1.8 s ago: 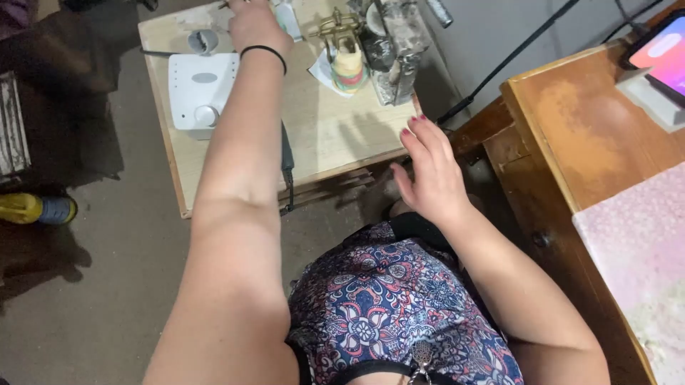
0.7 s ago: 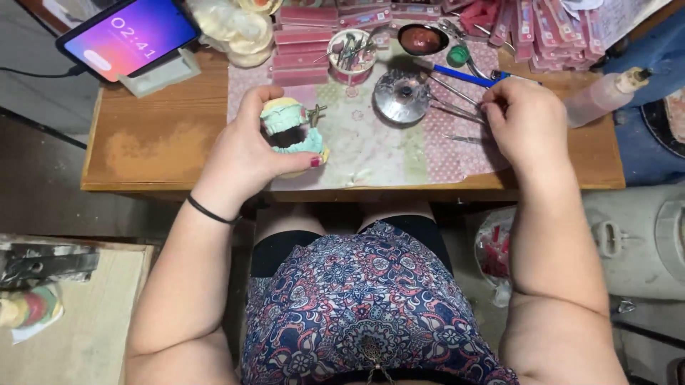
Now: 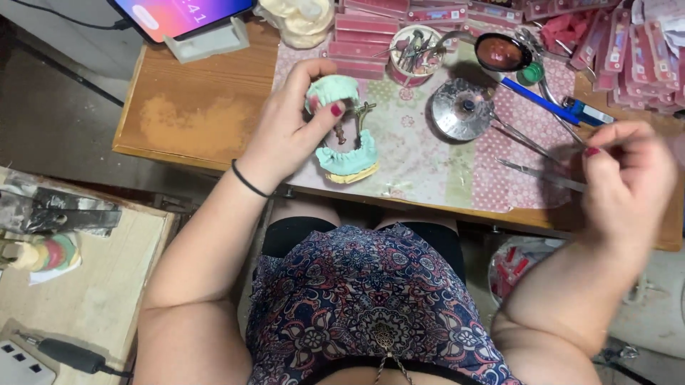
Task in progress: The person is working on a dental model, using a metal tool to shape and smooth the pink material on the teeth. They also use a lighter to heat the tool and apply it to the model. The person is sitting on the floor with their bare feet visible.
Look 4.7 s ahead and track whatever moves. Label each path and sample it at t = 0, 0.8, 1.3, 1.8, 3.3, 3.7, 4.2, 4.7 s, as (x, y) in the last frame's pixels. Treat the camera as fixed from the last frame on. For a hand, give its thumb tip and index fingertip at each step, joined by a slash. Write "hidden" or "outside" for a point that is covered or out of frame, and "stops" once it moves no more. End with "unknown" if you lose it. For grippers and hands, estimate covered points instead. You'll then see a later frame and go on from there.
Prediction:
mint-green dental model on brass articulator: (342, 128) (328, 142) (328, 142) (327, 140) (328, 142) (328, 143) (327, 143) (334, 139)
double-ended metal wax carver: (589, 150) (447, 137) (444, 139) (443, 135) (448, 134) (447, 121) (444, 141) (452, 152)
left hand: (341, 104)/(333, 71) (364, 109)/(369, 94) (363, 106)/(368, 94) (363, 106)/(369, 94) (362, 106)/(368, 88) (363, 107)/(367, 95) (362, 109)/(366, 89) (349, 123)/(351, 72)
right hand: (599, 156)/(595, 142) (398, 125)/(412, 127) (394, 124)/(410, 128) (394, 122)/(411, 124) (390, 126)/(403, 129) (393, 120)/(398, 125) (390, 134)/(398, 137) (413, 145)/(424, 146)

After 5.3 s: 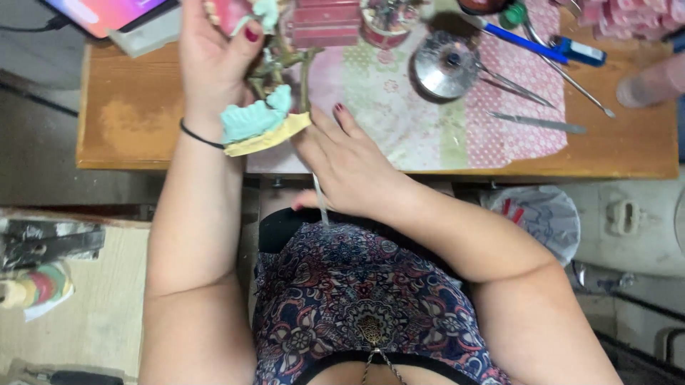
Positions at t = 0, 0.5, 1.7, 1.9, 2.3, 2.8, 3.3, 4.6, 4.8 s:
mint-green dental model on brass articulator: (262, 73) (292, 88) (353, 118) (350, 121) (350, 122) (348, 122) (348, 121) (341, 120) (333, 125)
double-ended metal wax carver: (320, 195) (491, 208) (482, 117) (436, 105) (444, 98) (430, 116) (432, 114) (445, 75) (464, 46)
left hand: (260, 22)/outside (302, 58)/outside (344, 104)/(360, 48) (346, 104)/(355, 52) (344, 95)/(357, 54) (341, 98)/(356, 54) (339, 96)/(356, 56) (335, 102)/(358, 54) (330, 105)/(362, 64)
right hand: (288, 209)/(293, 128) (454, 197)/(513, 143) (409, 97)/(430, 92) (368, 88)/(382, 90) (373, 93)/(378, 93) (360, 93)/(376, 103) (362, 92)/(380, 101) (373, 74)/(390, 71) (375, 53)/(400, 44)

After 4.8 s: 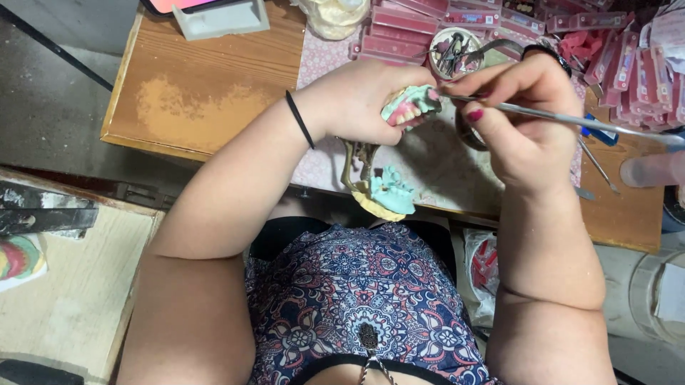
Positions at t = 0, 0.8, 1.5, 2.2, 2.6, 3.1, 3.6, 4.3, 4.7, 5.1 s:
mint-green dental model on brass articulator: (390, 152) (369, 129) (392, 158) (388, 158) (387, 159) (385, 159) (385, 159) (386, 146) (399, 133) (395, 128)
double-ended metal wax carver: (562, 118) outside (587, 202) (525, 119) (541, 126) (541, 110) (535, 100) (657, 204) (624, 198) (589, 191)
left hand: (393, 133)/(432, 102) (387, 111)/(407, 82) (398, 145)/(447, 110) (397, 137)/(412, 124) (398, 138)/(416, 119) (395, 140)/(415, 120) (393, 140)/(410, 117) (398, 133)/(433, 93) (403, 137)/(436, 78) (405, 131)/(428, 77)
right hand: (469, 102)/(496, 99) outside (511, 183)/(524, 179) (452, 120)/(475, 127) (455, 125)/(488, 128) (463, 124)/(482, 122) (457, 122)/(471, 119) (630, 210)/(656, 205) (636, 298)/(635, 296) unknown

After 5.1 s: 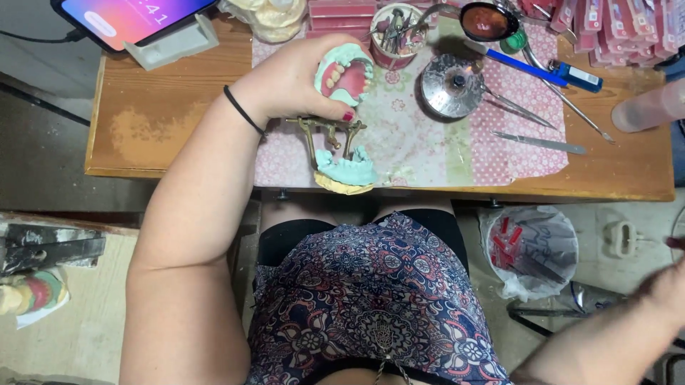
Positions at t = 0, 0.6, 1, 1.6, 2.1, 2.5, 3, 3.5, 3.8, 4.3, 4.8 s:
mint-green dental model on brass articulator: (342, 120) (333, 147) (334, 150) (332, 162) (329, 164) (332, 164) (345, 148) (339, 108) (334, 95) (336, 100) (342, 108)
double-ended metal wax carver: (542, 148) (473, 146) (464, 163) (467, 118) (457, 118) (461, 148) (469, 161) (372, 158) (367, 154) (378, 160) (411, 156)
left hand: (351, 120)/(364, 63) (357, 140)/(378, 89) (357, 140)/(378, 84) (357, 152)/(380, 92) (356, 156)/(381, 96) (357, 154)/(379, 96) (367, 135)/(379, 74) (349, 99)/(351, 44) (341, 83)/(333, 35) (354, 86)/(340, 41) (344, 90)/(338, 32)

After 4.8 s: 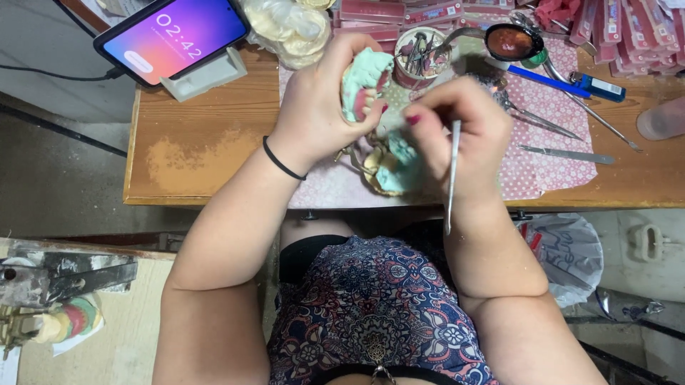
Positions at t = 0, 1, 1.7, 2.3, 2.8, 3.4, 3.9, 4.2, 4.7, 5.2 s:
mint-green dental model on brass articulator: (378, 126) (390, 140) (379, 150) (357, 175) (348, 186) (345, 192) (346, 189) (351, 161) (367, 174) (376, 183)
double-ended metal wax carver: (453, 171) (438, 153) (483, 153) (481, 135) (478, 120) (459, 125) (462, 123) (475, 110) (444, 187) (441, 205)
left hand: (378, 109)/(375, 54) (392, 120)/(393, 66) (392, 133)/(398, 65) (389, 164)/(386, 83) (378, 180)/(383, 100) (375, 186)/(386, 111) (372, 177)/(377, 100) (367, 145)/(351, 73) (377, 149)/(354, 83) (385, 158)/(365, 107)
right hand: (404, 109)/(413, 112) (406, 97)/(448, 109) (460, 117)/(454, 92) (432, 123)/(436, 114) (426, 126)/(441, 121) (413, 136)/(425, 126) (420, 133)/(431, 124) (447, 112)/(455, 111) (390, 165)/(421, 169) (393, 174)/(421, 186)

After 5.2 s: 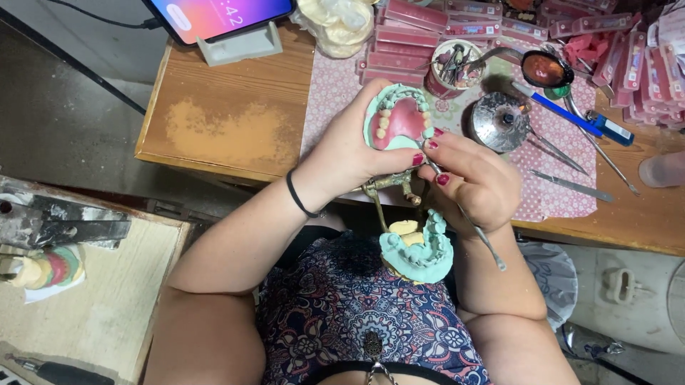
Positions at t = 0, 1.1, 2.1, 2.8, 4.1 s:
mint-green dental model on brass articulator: (405, 180) (379, 137) (319, 73) (356, 98) (365, 103)
double-ended metal wax carver: (464, 212) (484, 160) (588, 156) stops
left hand: (419, 158)/(408, 105) (387, 115)/(372, 59) (303, 44)/(241, 17) (350, 68)/(332, 30) (366, 81)/(352, 33)
right hand: (425, 174)/(452, 189) (468, 147)/(468, 148) (393, 200)/(399, 155) (601, 243)/(673, 242) (677, 236)/(676, 257)

